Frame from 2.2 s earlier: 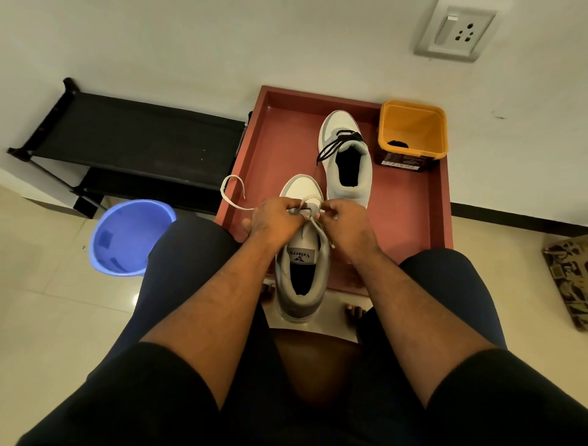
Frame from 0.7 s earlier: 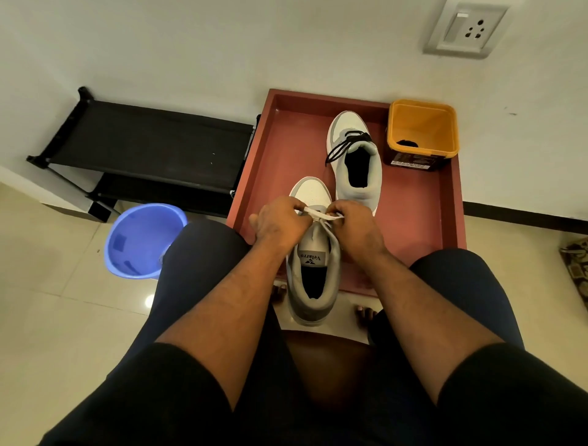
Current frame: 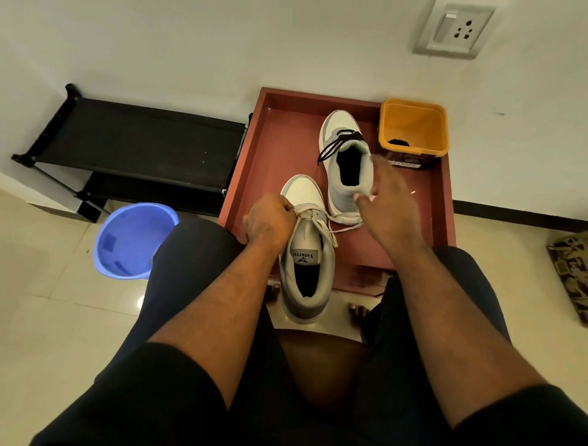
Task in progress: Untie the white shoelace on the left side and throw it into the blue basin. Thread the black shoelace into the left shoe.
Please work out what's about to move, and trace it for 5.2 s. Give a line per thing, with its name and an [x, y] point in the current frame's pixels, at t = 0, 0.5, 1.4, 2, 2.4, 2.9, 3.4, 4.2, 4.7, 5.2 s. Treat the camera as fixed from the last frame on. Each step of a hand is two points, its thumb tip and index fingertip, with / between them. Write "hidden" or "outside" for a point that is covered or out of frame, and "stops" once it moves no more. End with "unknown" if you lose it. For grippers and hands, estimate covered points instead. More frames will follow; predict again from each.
white shoelace: [323, 215] [298, 201] [304, 217] [220, 184] [199, 149] [234, 194] [56, 156] [56, 197] [101, 254] hidden
white and grey sneaker: [306, 249] [309, 249] [313, 251] [312, 251] [310, 233] stops
left hand: [292, 207]/[295, 210] [268, 199]/[273, 195] [291, 217]/[292, 220] [170, 174]/[176, 166] [172, 142]/[176, 133] [282, 87]/[289, 95] [14, 113]/[20, 122] [30, 204]/[34, 202] [98, 186]/[107, 185] [277, 143]/[282, 148]
right hand: [359, 192]/[370, 158] [330, 227]/[329, 229] [330, 225]/[330, 228] [334, 226]/[335, 229] [332, 207]/[333, 217] [279, 155]/[251, 161] [141, 149]/[154, 155] [54, 178]/[72, 173] [123, 169]/[128, 166] [335, 123]/[326, 120]

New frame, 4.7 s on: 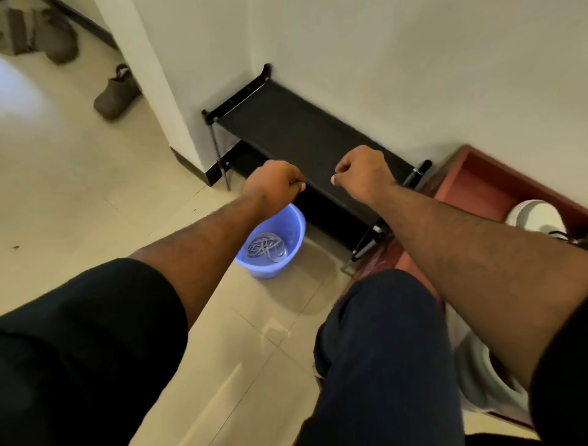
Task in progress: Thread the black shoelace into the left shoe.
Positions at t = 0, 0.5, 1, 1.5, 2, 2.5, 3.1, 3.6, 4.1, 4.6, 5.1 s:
left hand: [299, 183]/[302, 183] [546, 237]/[540, 242] outside outside outside outside [520, 311]/[543, 324] [560, 387]/outside [504, 284]/[501, 273] [522, 287]/[505, 254] outside/[578, 288]
right hand: [331, 177]/[335, 176] outside outside outside outside outside outside outside outside outside outside

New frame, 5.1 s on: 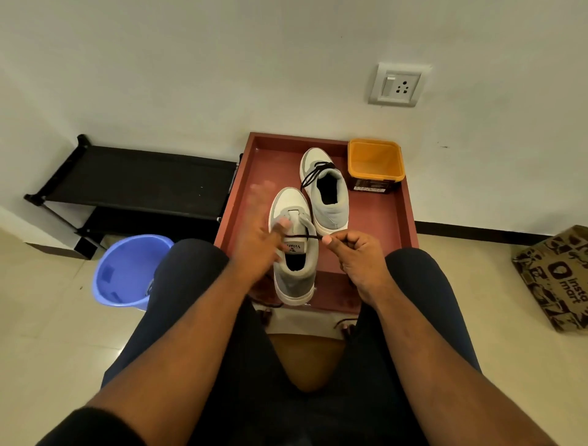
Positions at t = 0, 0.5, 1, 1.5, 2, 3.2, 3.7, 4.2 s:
black shoelace: [312, 237] [303, 274] [279, 207] [294, 196] [308, 195] [281, 180] [280, 178] [274, 189]
left hand: [281, 216]/[271, 190] [307, 240]/[312, 225] [212, 182]/[216, 180] [271, 195]/[273, 187] [302, 183]/[306, 194] [294, 216]/[298, 213] [294, 218]/[297, 213] [293, 217]/[293, 222]
right hand: [325, 236]/[324, 241] [318, 239]/[316, 240] [327, 234]/[323, 235] [331, 194]/[328, 204] [308, 217]/[305, 224] [312, 204]/[308, 205] [308, 207]/[306, 213] [308, 215]/[301, 209]

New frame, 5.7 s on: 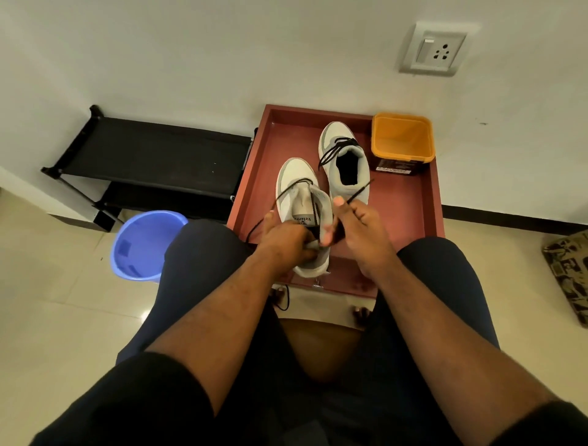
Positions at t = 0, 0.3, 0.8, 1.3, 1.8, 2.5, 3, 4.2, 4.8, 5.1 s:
black shoelace: [299, 182] [301, 179] [298, 176] [298, 177] [300, 176] [300, 180] [300, 192] [304, 208] [283, 194] [306, 200]
white and grey sneaker: [302, 213] [298, 210] [296, 207] [297, 208] [298, 207] [299, 212] [306, 224] [309, 228] stops
left hand: [318, 248]/[310, 251] [311, 240]/[308, 236] [309, 244]/[308, 238] [308, 244]/[309, 240] [310, 247]/[313, 241] [307, 252]/[309, 246] [284, 233]/[283, 217] [316, 215]/[320, 215] [319, 215]/[318, 199] [312, 216]/[313, 215]
right hand: [332, 199]/[329, 224] [307, 270]/[322, 292] [326, 240]/[325, 242] [331, 252]/[329, 255] [320, 257]/[322, 248] [334, 252]/[334, 243] [322, 234]/[321, 211] [318, 207]/[312, 215] [319, 210]/[317, 215] [319, 209]/[317, 212]

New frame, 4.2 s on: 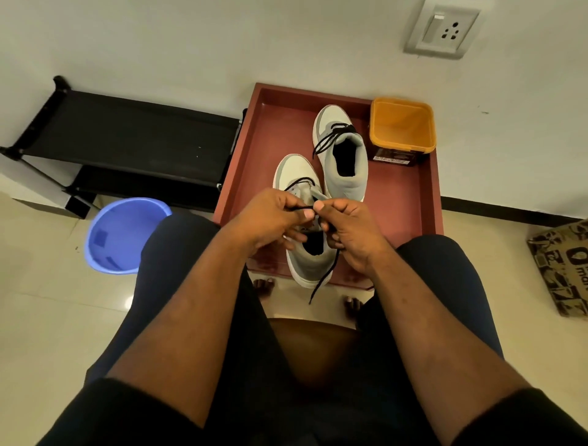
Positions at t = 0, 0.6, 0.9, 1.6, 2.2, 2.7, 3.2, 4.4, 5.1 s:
black shoelace: [300, 204] [276, 188] [302, 195] [283, 188] [263, 173] [258, 170] [263, 176] [293, 195] [295, 196]
left hand: [313, 212]/[317, 211] [316, 212]/[314, 193] [308, 212]/[309, 211] [258, 161]/[251, 144] [278, 181]/[278, 182] [288, 190]/[280, 181] [295, 182]/[288, 196] [296, 208]/[282, 213] [293, 291]/[291, 289]
right hand: [314, 203]/[308, 212] [316, 205]/[313, 212] [315, 205]/[313, 208] [309, 194]/[310, 189] [306, 192]/[302, 189] [300, 191]/[297, 193] [303, 190]/[296, 190] [299, 308]/[295, 303] [312, 259]/[315, 250]

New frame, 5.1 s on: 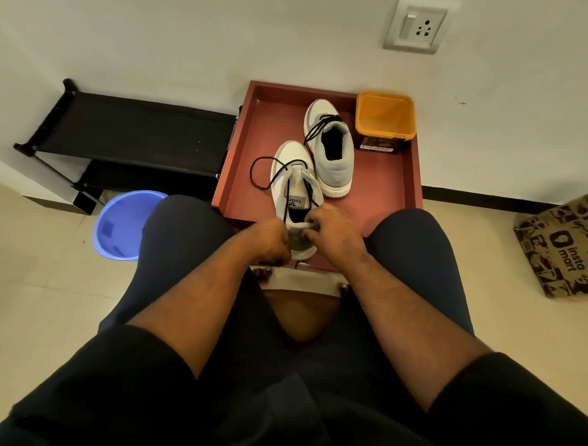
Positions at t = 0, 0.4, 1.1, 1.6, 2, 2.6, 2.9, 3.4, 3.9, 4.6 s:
black shoelace: [286, 175] [289, 184] [289, 182] [289, 180] [290, 176] [289, 168] [288, 167] [290, 167] [292, 172] [295, 163]
left hand: [285, 260]/[284, 259] [280, 219]/[278, 215] [278, 247]/[278, 251] [257, 223]/[261, 225] [255, 213]/[259, 205] [291, 184]/[288, 186] [286, 194]/[285, 191] [284, 195]/[280, 201] [287, 226]/[278, 195] [304, 227]/[291, 216]
right hand: [302, 231]/[305, 224] [300, 236]/[303, 221] [301, 234]/[305, 222] [302, 232]/[306, 221] [303, 231]/[308, 218] [305, 235]/[303, 216] [303, 235]/[304, 221] [299, 232]/[301, 222] [308, 233]/[305, 208] [323, 222]/[321, 228]

